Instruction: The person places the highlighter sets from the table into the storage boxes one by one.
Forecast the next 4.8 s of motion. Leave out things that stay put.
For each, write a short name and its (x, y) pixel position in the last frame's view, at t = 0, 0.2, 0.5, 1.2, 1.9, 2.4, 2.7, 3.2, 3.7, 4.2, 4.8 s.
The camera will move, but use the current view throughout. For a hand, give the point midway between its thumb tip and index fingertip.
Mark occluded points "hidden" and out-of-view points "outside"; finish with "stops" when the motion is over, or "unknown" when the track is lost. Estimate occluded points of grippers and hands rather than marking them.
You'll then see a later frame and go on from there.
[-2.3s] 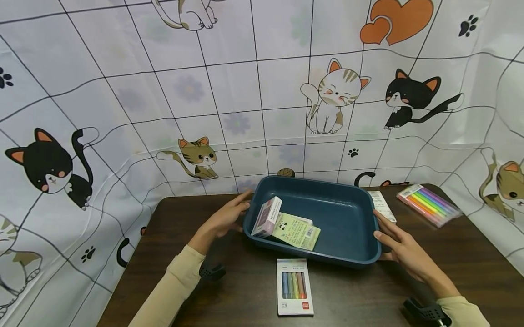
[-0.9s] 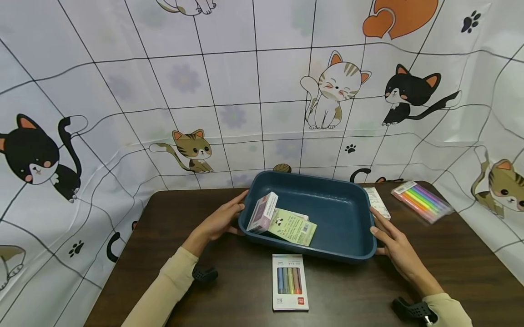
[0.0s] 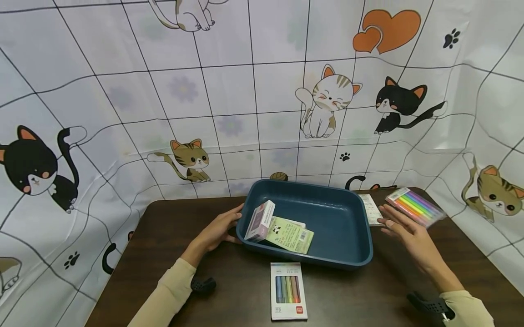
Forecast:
clear pack of neon highlighters: (415, 207) (415, 207) (415, 207) (415, 207) (416, 208) (415, 207) (415, 208) (415, 206) (416, 207) (415, 208) (402, 195)
right hand: (380, 215) (390, 210) (404, 211) (435, 205) (429, 206) (424, 205) (424, 207) (423, 208) (423, 208) (426, 209) (411, 195)

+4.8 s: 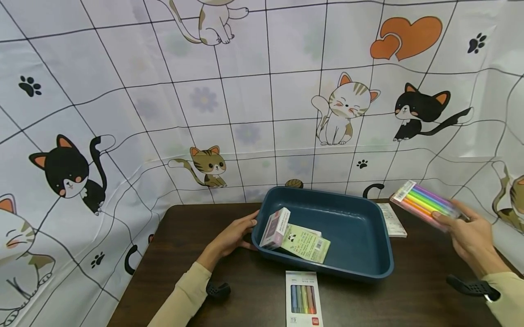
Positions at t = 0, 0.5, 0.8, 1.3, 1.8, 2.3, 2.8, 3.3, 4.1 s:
clear pack of neon highlighters: (425, 204) (393, 201) (375, 206) (354, 214) (345, 219) (343, 225) stops
right hand: (435, 204) (404, 200) (386, 203) (362, 208) (351, 211) (348, 209) (353, 203) (368, 199) (387, 199)

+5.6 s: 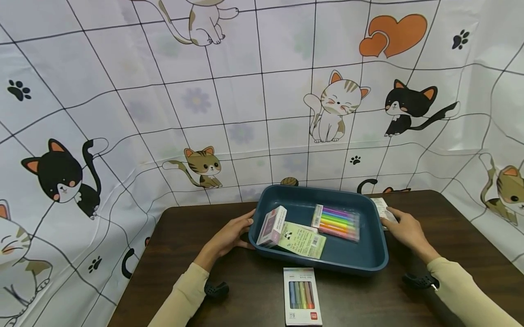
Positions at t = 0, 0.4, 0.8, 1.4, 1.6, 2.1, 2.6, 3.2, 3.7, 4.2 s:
white pack with printed text and barcode: (383, 212) (384, 212) (384, 211) (384, 209) (385, 209) (389, 213) (393, 214) (401, 199) (365, 205) (342, 218)
right hand: (380, 212) (378, 215) (380, 215) (381, 216) (381, 215) (388, 215) (394, 211) (402, 197) (369, 202) (345, 212)

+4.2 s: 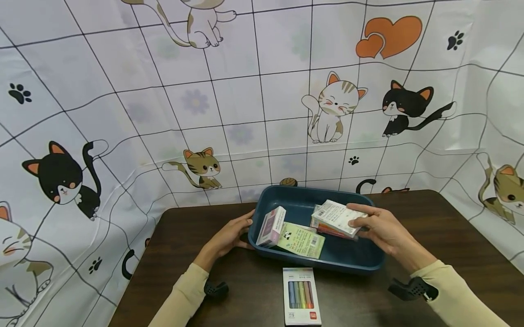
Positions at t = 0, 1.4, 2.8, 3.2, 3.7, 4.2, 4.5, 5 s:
white pack with printed text and barcode: (340, 218) (312, 242) stops
right hand: (343, 211) (310, 225) (303, 245) (297, 260) (286, 274) (282, 284) (284, 285) (287, 298)

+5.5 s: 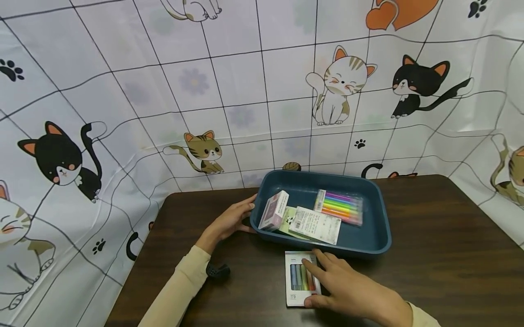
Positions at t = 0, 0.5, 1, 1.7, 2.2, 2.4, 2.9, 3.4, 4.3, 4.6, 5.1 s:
white windowed box of highlighters: (303, 278) (302, 278) (301, 284) (300, 286) (296, 289) (294, 292) (292, 300) (295, 285) (309, 249) (312, 244) (328, 225)
right hand: (299, 281) (297, 286) (294, 286) (292, 283) (288, 282) (290, 281) (287, 284) (293, 268) (311, 235) (315, 230) (332, 213)

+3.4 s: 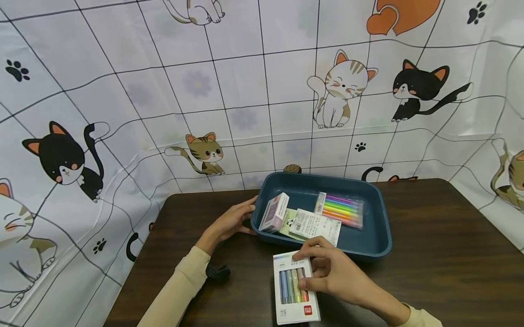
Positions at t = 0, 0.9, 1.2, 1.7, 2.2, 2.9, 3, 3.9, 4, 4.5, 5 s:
white windowed box of highlighters: (296, 286) (309, 251) (313, 245) (328, 227) (340, 215) (346, 201) (344, 199) (336, 194) (336, 194) (336, 198) (323, 198)
right hand: (293, 269) (311, 237) (315, 232) (332, 215) (346, 206) (355, 196) (353, 194) (345, 193) (345, 193) (344, 193) (348, 181)

